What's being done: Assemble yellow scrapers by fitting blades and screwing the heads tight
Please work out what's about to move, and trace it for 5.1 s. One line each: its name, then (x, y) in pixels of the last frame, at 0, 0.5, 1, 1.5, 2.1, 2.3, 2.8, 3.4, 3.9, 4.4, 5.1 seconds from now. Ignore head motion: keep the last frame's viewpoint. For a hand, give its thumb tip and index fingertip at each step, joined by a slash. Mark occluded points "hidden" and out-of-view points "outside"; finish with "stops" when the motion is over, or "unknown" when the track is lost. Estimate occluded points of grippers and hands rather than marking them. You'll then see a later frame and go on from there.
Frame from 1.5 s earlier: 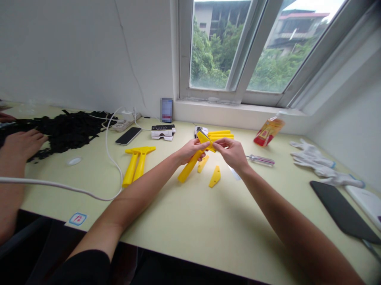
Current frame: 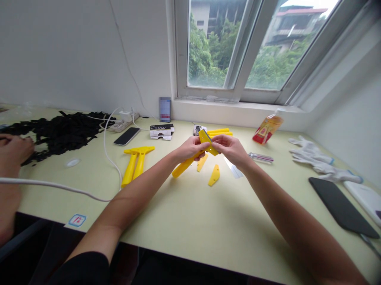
yellow scraper handle with blade: (194, 155) (193, 155) (193, 153) (173, 136) (180, 143) (190, 149) (196, 152) (197, 153) (203, 148) (191, 139) (182, 138)
yellow blade cover plate: (207, 142) (207, 142) (205, 141) (182, 120) (195, 130) (204, 141) (211, 144) (211, 145) (216, 146) (209, 133) (193, 120)
left hand: (214, 143)/(208, 146) (214, 142)/(209, 146) (211, 140)/(205, 144) (188, 119)/(184, 124) (199, 132)/(196, 136) (208, 142)/(205, 146) (219, 147)/(212, 151) (217, 150)/(209, 155) (213, 152)/(220, 133) (202, 141)/(208, 127) (198, 128)/(195, 129)
right hand: (210, 144)/(211, 143) (211, 142)/(209, 139) (212, 140)/(211, 135) (193, 163)/(192, 165) (213, 139)/(212, 138) (215, 136)/(212, 135) (209, 139)/(212, 136) (208, 142)/(209, 131) (215, 136)/(218, 127) (221, 128)/(218, 124) (194, 156)/(194, 159)

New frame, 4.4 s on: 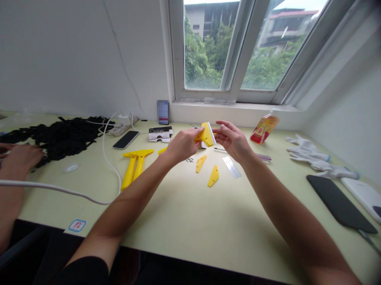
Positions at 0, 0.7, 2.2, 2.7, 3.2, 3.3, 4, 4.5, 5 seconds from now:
yellow scraper handle with blade: (189, 141) (180, 141) (191, 150) (183, 150) (181, 148) (181, 149) (183, 151) (183, 151) (179, 148)
yellow blade cover plate: (207, 135) (190, 123) (201, 131) (187, 132) (185, 130) (185, 131) (188, 132) (188, 132) (185, 129)
purple-handled screwdriver: (248, 154) (248, 154) (248, 154) (248, 154) (250, 145) (259, 140) (242, 122) (237, 124) (232, 124)
left hand: (200, 142)/(205, 129) (195, 130)/(192, 131) (208, 138)/(205, 139) (196, 135)/(193, 137) (191, 134)/(188, 135) (192, 134)/(189, 135) (196, 137)/(194, 139) (196, 137)/(193, 139) (191, 134)/(189, 136)
right hand: (218, 129)/(215, 126) (193, 158)/(193, 161) (213, 134)/(214, 131) unknown

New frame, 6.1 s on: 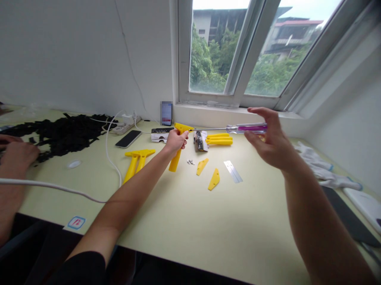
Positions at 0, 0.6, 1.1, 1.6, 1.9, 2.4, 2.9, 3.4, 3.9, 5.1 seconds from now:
purple-handled screwdriver: (231, 129) (228, 129) (228, 130) (229, 129) (229, 129) (229, 131) (226, 131) (226, 132) (225, 131) (221, 155)
right hand: (244, 132)/(249, 113) (244, 129)/(248, 119) (239, 132)/(245, 119) (242, 132)/(248, 115) (239, 133)/(247, 113) (244, 130)/(247, 118) (244, 127)/(246, 124) (238, 133)/(243, 124) (237, 132)/(240, 128) (196, 162)/(195, 163)

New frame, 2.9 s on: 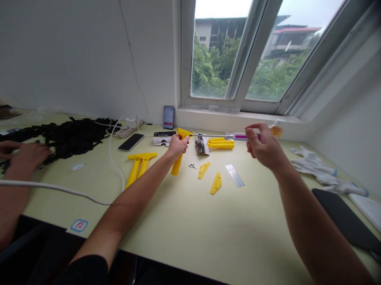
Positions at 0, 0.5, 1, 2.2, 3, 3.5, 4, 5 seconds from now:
yellow scraper handle with blade: (180, 150) (179, 151) (179, 149) (178, 148) (184, 144) (193, 149) (194, 150) (197, 149)
yellow blade cover plate: (185, 132) (185, 133) (184, 132) (186, 132) (195, 133) (206, 138) (210, 139) (209, 145)
purple-handled screwdriver: (227, 136) (228, 136) (227, 136) (222, 159) stops
left hand: (190, 137)/(187, 140) (190, 138)/(188, 140) (190, 137)/(187, 140) (189, 138)/(188, 139) (191, 141)/(194, 131) (203, 149)/(208, 145) (206, 151)/(212, 149) (202, 151)/(210, 146)
right hand: (245, 132)/(246, 129) (239, 137)/(243, 129) (238, 137)/(241, 133) (197, 166)/(197, 167) (203, 159)/(201, 157) (213, 146)/(213, 143) (211, 145)/(214, 141) (214, 151)/(215, 144)

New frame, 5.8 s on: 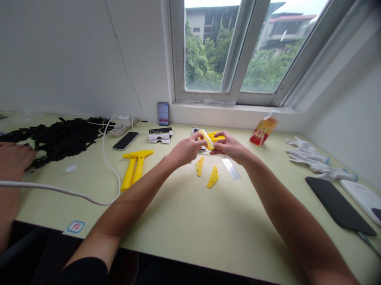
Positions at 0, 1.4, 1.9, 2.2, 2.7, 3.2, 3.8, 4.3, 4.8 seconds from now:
yellow scraper handle with blade: (195, 146) (184, 143) (184, 141) (185, 142) (179, 140) (180, 139) (182, 141) stops
yellow blade cover plate: (207, 140) (195, 126) (194, 123) (196, 124) (186, 123) (187, 121) (189, 123) stops
purple-handled screwdriver: (220, 154) (232, 141) (263, 109) (249, 113) (260, 131) (251, 161) stops
left hand: (200, 147)/(207, 147) (194, 134)/(193, 126) (191, 130)/(189, 125) (192, 132)/(189, 127) (187, 128)/(181, 124) (188, 127)/(182, 123) (192, 129)/(186, 125) stops
right hand: (212, 144)/(215, 137) (246, 137)/(246, 135) (307, 103)/(307, 95) (284, 109)/(286, 102) (266, 113)/(268, 105) (224, 154)/(222, 149) (191, 165)/(190, 166) stops

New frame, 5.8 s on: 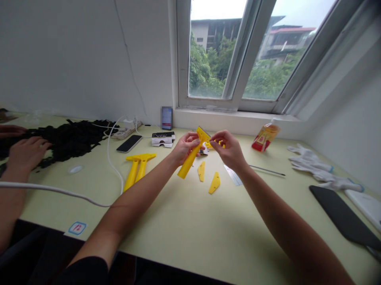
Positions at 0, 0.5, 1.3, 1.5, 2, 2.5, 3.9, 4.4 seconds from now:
yellow scraper handle with blade: (193, 153) (200, 159) (197, 162) (197, 162) (192, 156) stops
yellow blade cover plate: (204, 135) (211, 140) (210, 146) (209, 146) (201, 141) (201, 140) (203, 139) (203, 139)
purple-handled screwdriver: (254, 167) (254, 167) (254, 167) (254, 167) (253, 166) (276, 132) (253, 128) (251, 129)
left hand: (203, 141)/(198, 137) (212, 147)/(207, 142) (212, 154)/(205, 148) (211, 152)/(204, 147) (203, 146)/(196, 141) stops
right hand: (211, 141)/(213, 140) (213, 140)/(218, 138) (210, 146)/(213, 141) (214, 143)/(214, 138) (237, 164)/(234, 162) (275, 136)/(315, 104) (258, 130)/(287, 114) (255, 131)/(284, 114)

